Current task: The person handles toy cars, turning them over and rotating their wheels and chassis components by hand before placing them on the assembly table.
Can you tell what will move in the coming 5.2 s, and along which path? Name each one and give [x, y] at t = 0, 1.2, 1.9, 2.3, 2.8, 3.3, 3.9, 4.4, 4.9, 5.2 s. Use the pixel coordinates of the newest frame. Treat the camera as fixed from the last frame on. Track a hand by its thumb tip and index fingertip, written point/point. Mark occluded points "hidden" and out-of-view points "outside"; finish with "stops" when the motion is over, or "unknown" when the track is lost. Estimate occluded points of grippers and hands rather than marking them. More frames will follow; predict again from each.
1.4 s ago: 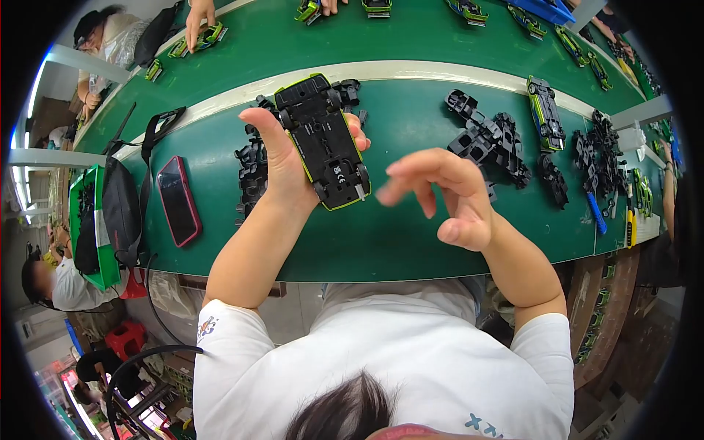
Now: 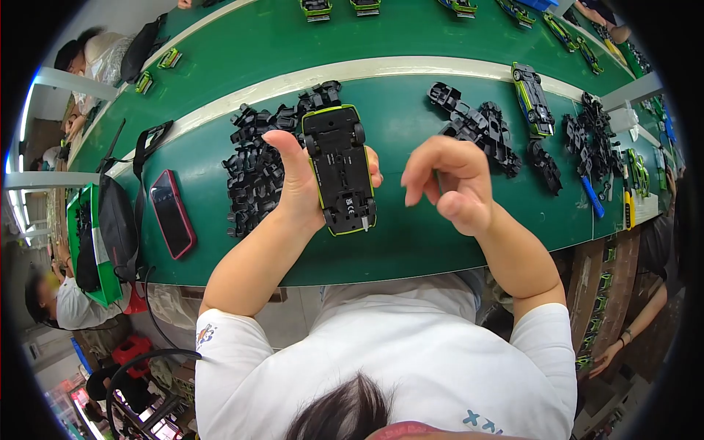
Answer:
lime green toy car with black underside: [340, 168] [310, 152] [320, 154] [324, 158] [329, 162] [322, 163] [331, 163] [324, 167] [330, 166] [330, 164]
left hand: [251, 139]/[365, 135] [222, 123]/[334, 111] [246, 122]/[333, 109] [257, 123]/[336, 114] [259, 130]/[343, 119] [252, 126]/[338, 118] [260, 129]/[347, 120] [254, 128]/[340, 118] [253, 129]/[349, 121] [251, 130]/[348, 123]
right hand: [432, 211]/[406, 165] [404, 218]/[386, 191] [507, 317]/[521, 326] [603, 348]/[598, 344] [584, 403]/[586, 408] [519, 402]/[519, 383] [560, 407]/[574, 396] [511, 426]/[505, 399] [523, 418]/[528, 407] [527, 415]/[532, 410]

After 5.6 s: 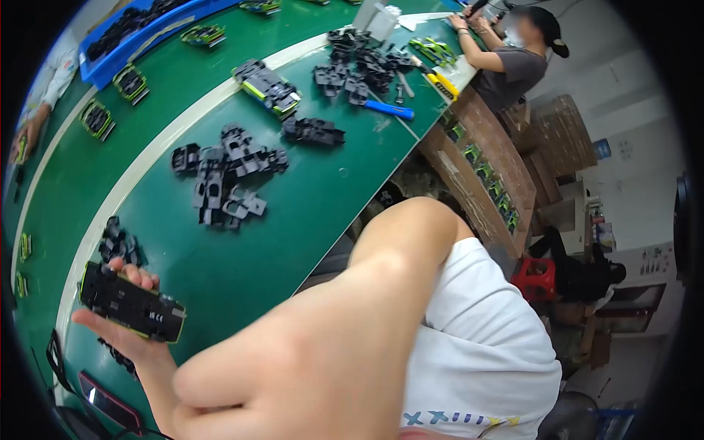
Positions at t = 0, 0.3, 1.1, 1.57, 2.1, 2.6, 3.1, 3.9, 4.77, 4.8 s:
lime green toy car with black underside: [132, 302] [128, 302] [137, 296] [115, 297] [114, 293] [126, 281] [126, 285] [127, 285] [144, 300] [144, 299]
left hand: [73, 319]/[119, 257] [74, 319]/[123, 257] [75, 309]/[134, 246] [65, 318]/[106, 251] [107, 286]/[98, 252] [132, 268]/[123, 250] [136, 271]/[118, 254] [138, 275]/[118, 255] unknown
right hand: outside outside [154, 241]/[128, 247] [171, 285]/[149, 288] [171, 332]/[124, 253] [159, 294]/[125, 242] [158, 289]/[123, 246] [162, 290]/[128, 249] [177, 291]/[134, 254] [177, 291]/[134, 255]

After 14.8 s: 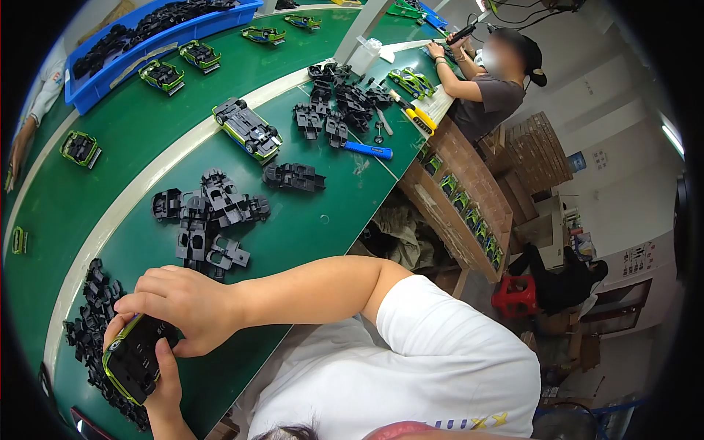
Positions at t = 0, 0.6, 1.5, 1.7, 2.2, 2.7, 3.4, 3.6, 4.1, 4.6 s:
lime green toy car with black underside: [140, 354] [139, 354] [139, 354] [140, 354] [140, 354] [140, 353] [139, 352] [130, 349] [122, 345] [123, 353]
left hand: [160, 343]/[122, 315] [160, 343]/[122, 315] [160, 345]/[121, 316] [157, 344]/[122, 316] [156, 343]/[123, 316] [158, 343]/[124, 316] [165, 341]/[124, 321] [156, 337]/[119, 316] [141, 336]/[115, 315] [143, 338]/[116, 317]

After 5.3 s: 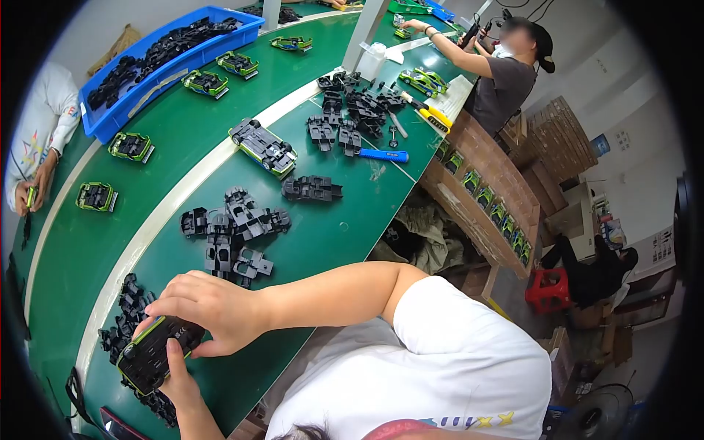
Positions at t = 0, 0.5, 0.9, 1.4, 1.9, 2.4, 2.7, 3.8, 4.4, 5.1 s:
lime green toy car with black underside: [161, 351] [161, 350] [160, 350] [161, 351] [161, 351] [162, 352] [162, 352] [150, 343] [155, 339] [146, 341]
left hand: [172, 341]/[149, 320] [172, 340]/[150, 320] [172, 339]/[148, 319] [173, 342]/[148, 320] [173, 340]/[149, 320] [172, 341]/[149, 321] [172, 340]/[148, 319] [157, 334]/[148, 316] [167, 334]/[151, 320] [154, 337]/[148, 329]
right hand: [199, 352]/[152, 311] [200, 352]/[153, 309] [200, 351]/[153, 309] [200, 351]/[154, 310] [200, 351]/[153, 310] [201, 350]/[155, 311] [201, 349]/[154, 311] [192, 347]/[142, 305] [188, 338]/[149, 305] [180, 336]/[146, 318]

